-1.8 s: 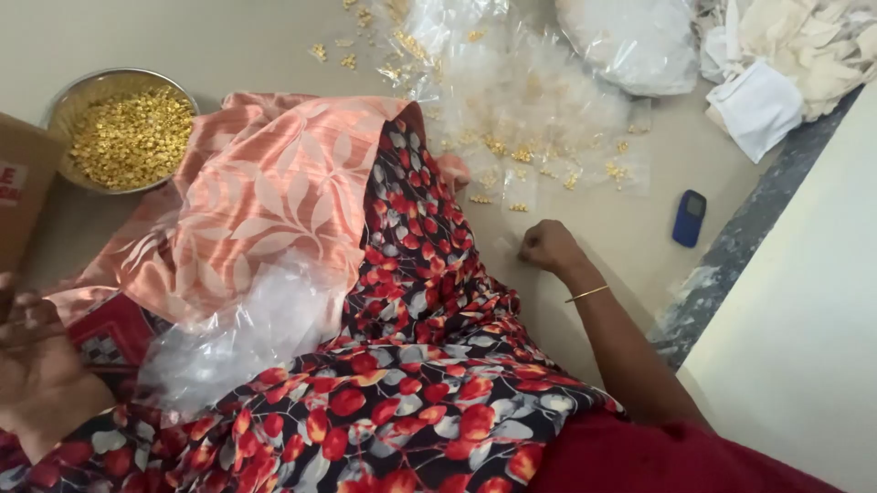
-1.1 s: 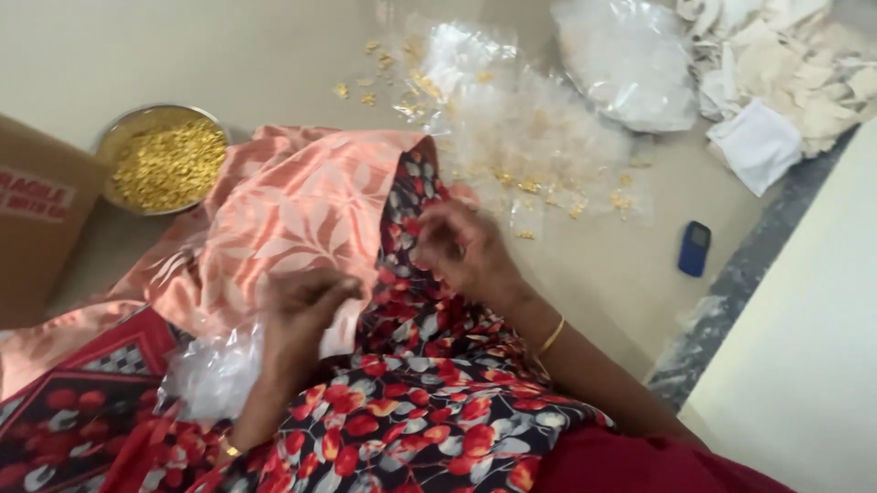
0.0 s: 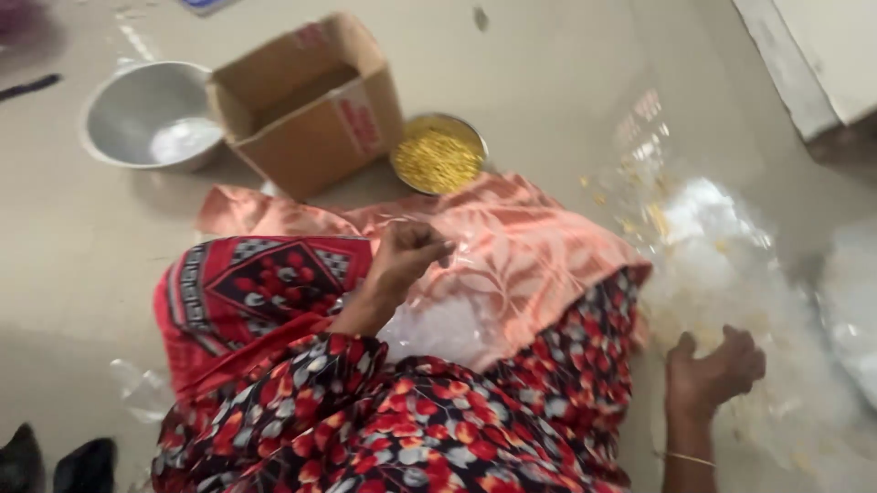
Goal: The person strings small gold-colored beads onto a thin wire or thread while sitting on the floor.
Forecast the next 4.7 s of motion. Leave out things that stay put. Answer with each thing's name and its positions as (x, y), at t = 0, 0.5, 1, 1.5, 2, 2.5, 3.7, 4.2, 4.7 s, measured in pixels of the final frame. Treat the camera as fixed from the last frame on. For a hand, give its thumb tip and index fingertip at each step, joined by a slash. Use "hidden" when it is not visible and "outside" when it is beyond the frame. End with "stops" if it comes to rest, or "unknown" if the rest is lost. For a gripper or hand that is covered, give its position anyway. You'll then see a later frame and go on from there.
small clear plastic pouch: (462, 251) (406, 215) (397, 203) (387, 207) (380, 209) (392, 204) (385, 220) (381, 217) (377, 213)
pinch of gold beads: hidden hidden hidden hidden hidden hidden (429, 177) (376, 192) (364, 200)
left hand: (452, 246)/(447, 254) (395, 206)/(392, 215) (378, 203)/(383, 201) (376, 207)/(375, 206) (382, 206)/(379, 210) (380, 213)/(387, 200) (367, 215)/(368, 220) (364, 215)/(368, 208) (369, 210)/(369, 204)
right hand: (684, 336)/(734, 333) (398, 190)/(400, 199) (409, 175)/(406, 183) (406, 176)/(404, 174) (374, 188)/(369, 196) (392, 194)/(398, 194) (428, 159)/(421, 162) (384, 186)/(367, 177) (365, 187)/(368, 181)

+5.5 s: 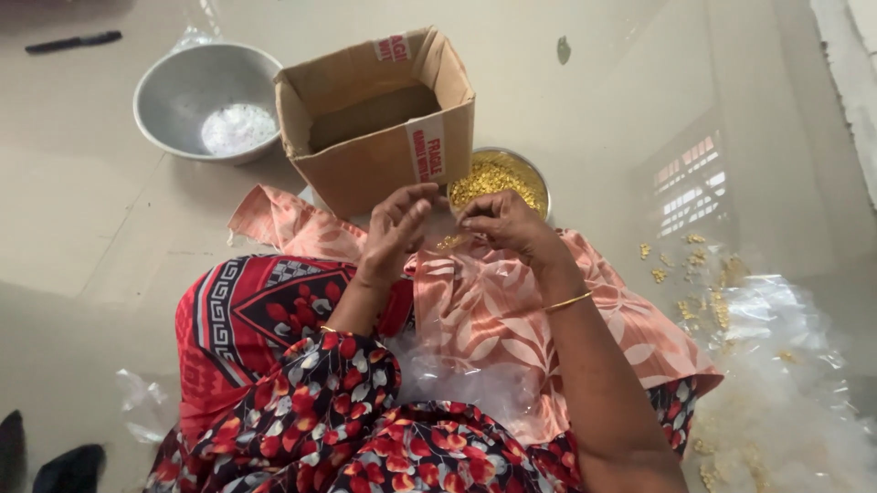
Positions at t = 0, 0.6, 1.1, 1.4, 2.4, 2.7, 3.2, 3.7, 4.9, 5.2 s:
small clear plastic pouch: (447, 230) (710, 323) (725, 474) hidden hidden hidden hidden hidden hidden hidden
small clear plastic pouch: hidden hidden hidden hidden hidden (502, 192) (482, 200) (476, 205) (475, 201) (463, 208)
pinch of gold beads: (447, 242) (700, 323) (710, 479) hidden hidden hidden hidden hidden hidden hidden
left hand: (427, 205)/(437, 191) (422, 196)/(435, 188) (392, 208)/(393, 197) (468, 264)/(478, 254) (470, 223)/(475, 214) (461, 202)/(467, 208) (461, 196)/(462, 210) (465, 186)/(457, 185) (461, 201)/(465, 205) (457, 206)/(454, 209)
right hand: (463, 226)/(459, 227) (737, 321)/(730, 321) (751, 484)/outside (755, 409)/(731, 414) (559, 165)/(553, 181) (530, 169)/(508, 188) (495, 202)/(499, 206) (482, 204)/(493, 218) (482, 209)/(493, 219) (479, 194)/(494, 214)

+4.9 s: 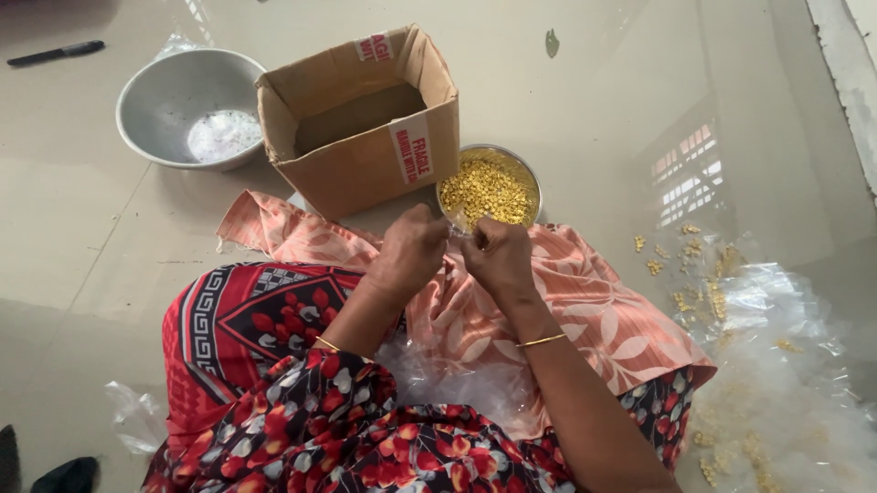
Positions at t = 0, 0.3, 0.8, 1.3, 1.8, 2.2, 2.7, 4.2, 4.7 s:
small clear plastic pouch: (456, 230) (444, 237) (430, 238) (430, 241) (424, 243) (422, 241) (426, 243) (467, 249) (501, 266)
pinch of gold beads: hidden hidden hidden hidden hidden (483, 212) (443, 222) (467, 256) (503, 284)
left hand: (441, 231)/(446, 234) (437, 236)/(435, 239) (417, 241)/(417, 245) (423, 232)/(434, 229) (423, 241)/(422, 236) (427, 242)/(430, 235) (429, 245)/(424, 237) (452, 236)/(449, 232) (473, 268)/(463, 268)
right hand: (464, 237)/(476, 247) (461, 222)/(476, 242) (465, 237)/(462, 208) (483, 209)/(476, 201) (488, 208)/(483, 199) (494, 200)/(481, 195) (442, 213)/(436, 210) (478, 235)/(472, 234) (527, 266)/(525, 264)

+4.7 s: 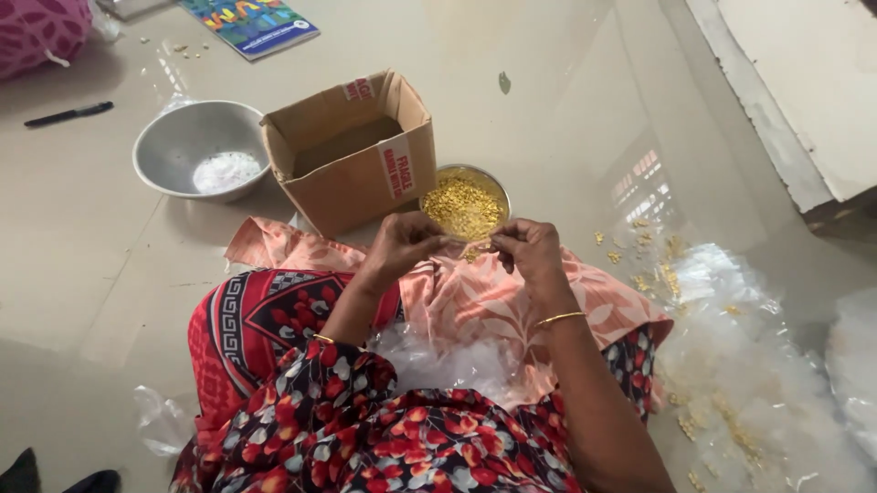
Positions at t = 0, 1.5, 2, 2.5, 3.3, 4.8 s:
small clear plastic pouch: (471, 240) (700, 439) hidden hidden hidden hidden
peach leaf-patterned cloth: (493, 299) (493, 299) (501, 312) (474, 306) (480, 314) (455, 305)
right hand: (493, 236)/(491, 235) (725, 455)/(729, 450) (507, 255)/(502, 250) (439, 268)/(441, 268) (487, 254)/(486, 254) (440, 249)/(434, 247)

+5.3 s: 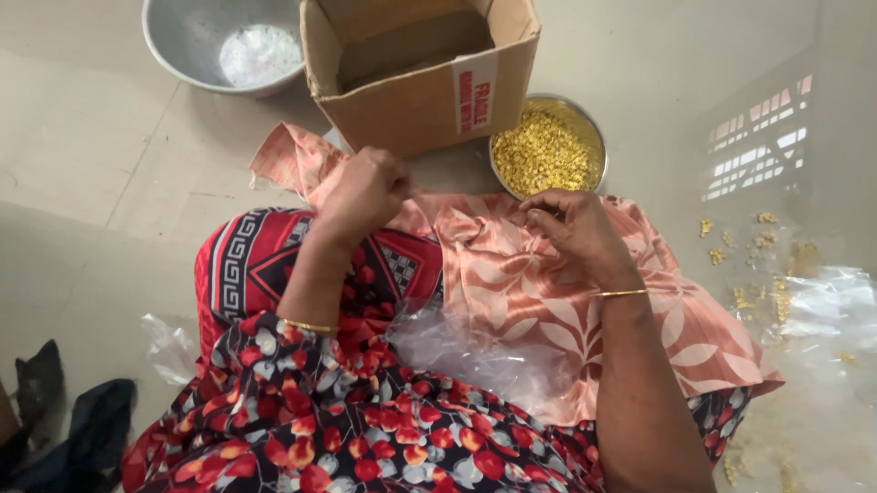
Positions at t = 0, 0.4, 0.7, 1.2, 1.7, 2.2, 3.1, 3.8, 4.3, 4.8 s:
small clear plastic pouch: (422, 203) (474, 210) (479, 216) (475, 208) (452, 224) (470, 220) (457, 206) (458, 213) (463, 215) (464, 217)
pinch of gold beads: hidden hidden hidden hidden hidden hidden hidden hidden (490, 187) (464, 203)
left hand: (404, 188)/(401, 188) (456, 194)/(452, 205) (469, 204)/(461, 217) (457, 209)/(459, 211) (468, 216)/(469, 221) (460, 218)/(464, 209) (439, 199)/(451, 192) (439, 206)/(453, 200) (450, 211)/(458, 201) (451, 210)/(459, 200)
right hand: (528, 212)/(521, 207) (509, 218)/(495, 205) (505, 217)/(502, 210) (504, 209)/(509, 200) (453, 231)/(442, 220) (481, 218)/(475, 213) (525, 187)/(520, 172) (543, 171)/(536, 167) (506, 181)/(488, 171) (481, 192)/(473, 178)

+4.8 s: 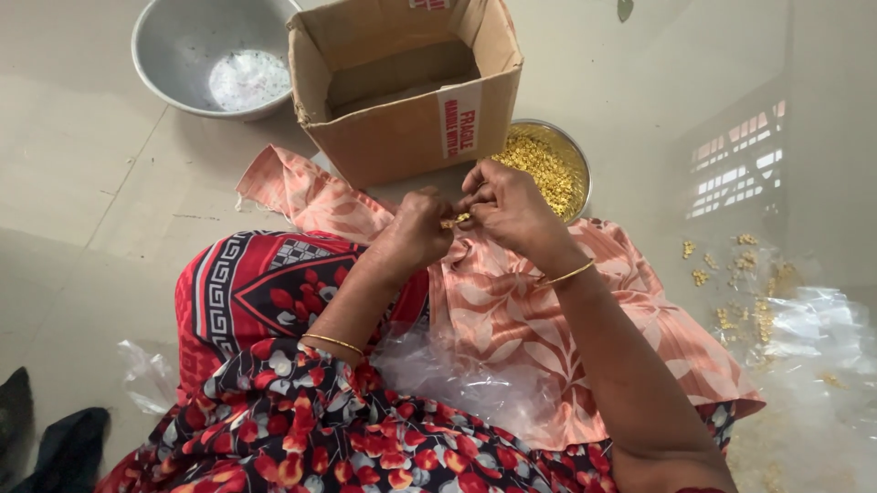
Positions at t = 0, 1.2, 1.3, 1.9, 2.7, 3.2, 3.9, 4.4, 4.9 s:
small clear plastic pouch: (456, 233) (511, 235) (534, 244) outside hidden hidden hidden hidden hidden
peach leaf-patterned cloth: (514, 304) (514, 304) (514, 304) (514, 304) (539, 320) (523, 291) (530, 302) (564, 409) (564, 409)
pinch of gold beads: (456, 219) (508, 239) (529, 250) outside hidden hidden hidden hidden hidden
left hand: (443, 225)/(451, 216) (509, 250)/(509, 245) (535, 263)/(546, 254) (489, 292)/(497, 272) (455, 293)/(466, 269) (463, 297)/(477, 266) (492, 265)/(483, 256) outside (463, 435)/(466, 413)
right hand: (473, 208)/(465, 194) (534, 249)/(532, 246) (570, 265)/(568, 260) outside (581, 300)/(570, 277) (516, 264)/(528, 263) (518, 247)/(508, 233) (540, 244)/(532, 246) (560, 397)/(553, 381)

